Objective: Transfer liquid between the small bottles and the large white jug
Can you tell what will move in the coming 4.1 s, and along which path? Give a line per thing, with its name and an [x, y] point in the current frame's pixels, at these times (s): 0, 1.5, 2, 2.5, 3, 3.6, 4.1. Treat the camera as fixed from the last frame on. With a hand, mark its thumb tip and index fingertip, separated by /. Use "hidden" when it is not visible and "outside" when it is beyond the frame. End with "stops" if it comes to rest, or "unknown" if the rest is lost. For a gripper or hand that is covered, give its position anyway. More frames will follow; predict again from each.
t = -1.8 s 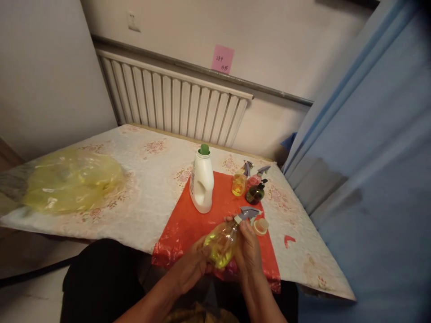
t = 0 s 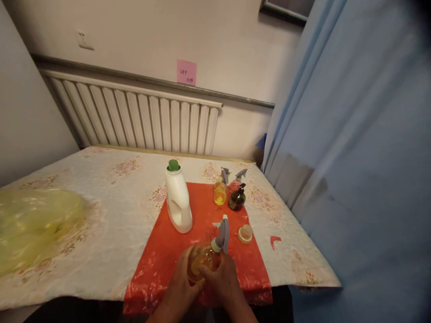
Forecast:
clear yellow spray bottle body: [204, 260] [225, 207] [225, 209] stops
gray and white trigger spray head with tube: [223, 233] [231, 191] [231, 194] stops
right hand: [201, 266]/[204, 250] [224, 206]/[227, 197] [223, 208]/[226, 199] [230, 216]/[235, 209] [220, 238]/[223, 216] [218, 242]/[219, 218] [218, 243]/[219, 219]

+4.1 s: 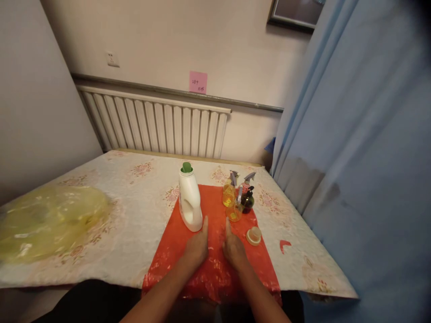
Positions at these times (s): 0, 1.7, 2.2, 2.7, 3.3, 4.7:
clear yellow spray bottle body: [235, 212] [233, 212] [233, 212] [233, 210] [218, 249] [214, 256]
gray and white trigger spray head with tube: [240, 196] [239, 196] [239, 196] [239, 194] [239, 213] [236, 224]
large white jug with green spout: [190, 199] [189, 201] [188, 213] [192, 220] stops
left hand: [206, 241]/[205, 220] [197, 204]/[195, 203] [191, 226]/[190, 216] [189, 239]/[188, 231] [203, 238]/[225, 238] [203, 250]/[216, 239]
right hand: [228, 241]/[229, 218] [229, 209]/[237, 204] [230, 208]/[235, 205] [230, 209]/[236, 203] [225, 251]/[224, 231] [231, 235]/[229, 229]

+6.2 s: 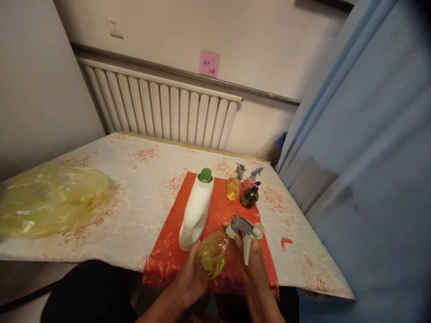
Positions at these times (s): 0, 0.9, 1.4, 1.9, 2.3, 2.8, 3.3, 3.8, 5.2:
clear yellow spray bottle body: [214, 254] [214, 258] [208, 259] [198, 264] [197, 262] [200, 253] [218, 246] [234, 209] [228, 193]
gray and white trigger spray head with tube: [242, 228] [260, 211] [266, 196] [239, 196] [221, 207] [216, 211] stops
left hand: [202, 240]/[222, 245] [201, 243]/[221, 253] [199, 245]/[216, 249] [187, 251]/[206, 256] [185, 250]/[204, 254] [187, 246]/[202, 243] [210, 254]/[216, 231] [183, 232]/[183, 224] [199, 247]/[204, 235]
right hand: [232, 232]/[230, 224] [249, 215]/[252, 205] [259, 202]/[263, 195] [235, 200]/[237, 198] [224, 208]/[224, 207] [221, 224]/[221, 218] [212, 263]/[228, 228] [229, 219]/[239, 193] [227, 202]/[230, 177]

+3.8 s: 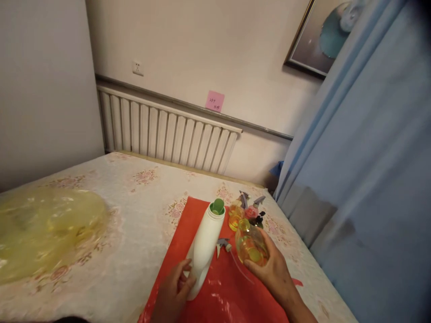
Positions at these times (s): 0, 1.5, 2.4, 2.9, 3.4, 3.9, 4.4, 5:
clear yellow spray bottle body: [251, 245] [245, 226] [227, 210] [225, 210] stops
large white jug with green spout: [204, 249] [198, 253] [197, 257] stops
left hand: [193, 274]/[191, 262] [212, 293]/[216, 277] [171, 242]/[176, 242] stops
right hand: [247, 257]/[254, 226] [244, 237]/[246, 210] [234, 221]/[227, 195] [232, 219]/[223, 195] [236, 219]/[223, 195] [237, 217]/[223, 195] [238, 215]/[224, 195] [239, 213]/[224, 193]

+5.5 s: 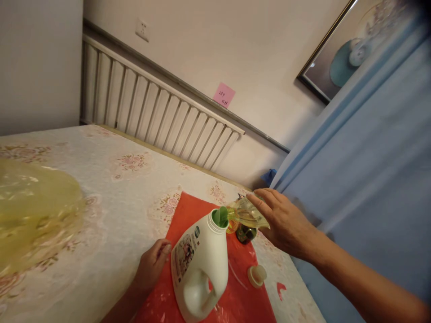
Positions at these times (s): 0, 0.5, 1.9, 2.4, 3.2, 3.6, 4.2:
clear yellow spray bottle body: [249, 213] [248, 212] [243, 211] [251, 239] outside outside outside
left hand: [171, 244]/[172, 247] [170, 245]/[171, 248] [170, 245]/[172, 248] [151, 264]/[152, 261] [235, 318]/[257, 321] [223, 320]/outside [228, 322]/[242, 320]
right hand: [263, 221]/[247, 198] [261, 219]/[247, 196] [259, 216]/[240, 198] [248, 256]/[254, 221] outside/[257, 296] [229, 254]/[230, 249] [233, 241]/[232, 238]

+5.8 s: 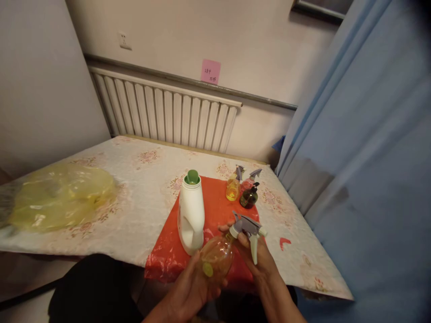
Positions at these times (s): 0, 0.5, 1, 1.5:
clear yellow spray bottle body: [217, 257] [215, 254] [212, 251] [214, 249]
left hand: [203, 250]/[223, 251] [200, 249]/[219, 246] [210, 263]/[211, 235] [202, 251]/[214, 236]

